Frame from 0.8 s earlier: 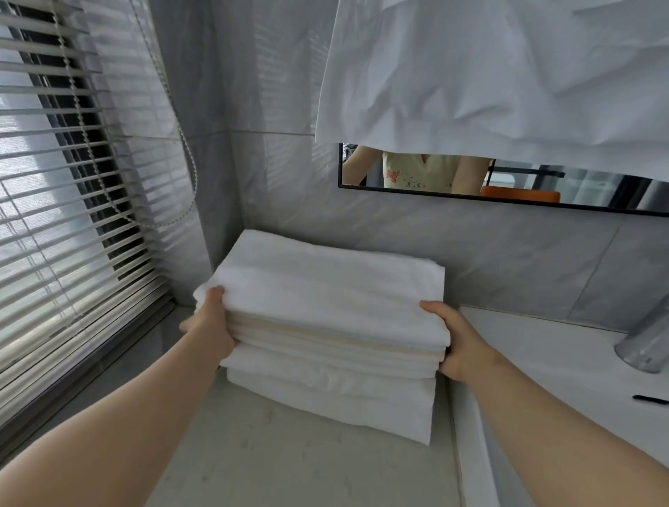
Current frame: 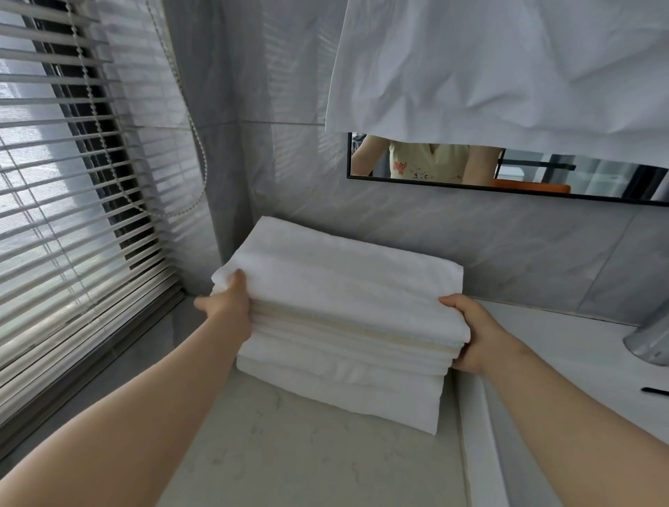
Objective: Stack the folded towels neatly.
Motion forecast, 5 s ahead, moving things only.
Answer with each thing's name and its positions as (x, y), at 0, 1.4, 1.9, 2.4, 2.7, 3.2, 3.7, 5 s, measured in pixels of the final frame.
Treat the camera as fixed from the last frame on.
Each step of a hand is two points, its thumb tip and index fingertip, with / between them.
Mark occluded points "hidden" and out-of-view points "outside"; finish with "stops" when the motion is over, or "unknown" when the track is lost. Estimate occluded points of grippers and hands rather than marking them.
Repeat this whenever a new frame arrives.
left hand: (237, 267)/(210, 299) (343, 340)/(359, 277) (311, 336)/(311, 374) (324, 355)/(331, 360) (322, 376)/(331, 370) (287, 322)/(284, 332) (285, 318)/(282, 330) (285, 330)/(268, 342)
right hand: (431, 302)/(424, 309) (397, 353)/(406, 280) (436, 385)/(429, 375) (438, 387)/(427, 374) (435, 389)/(422, 380) (418, 340)/(409, 346) (412, 345)/(402, 347) (430, 359)/(421, 354)

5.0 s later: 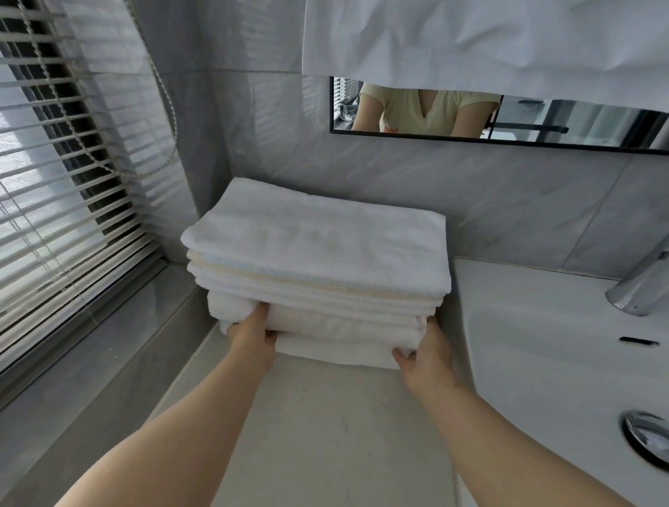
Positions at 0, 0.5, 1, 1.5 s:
left hand: (270, 295)/(254, 307) (263, 293)/(223, 303) (258, 301)/(237, 303) (304, 291)/(298, 273)
right hand: (416, 317)/(407, 313) (410, 317)/(394, 318) (420, 301)/(400, 308) (417, 302)/(414, 311)

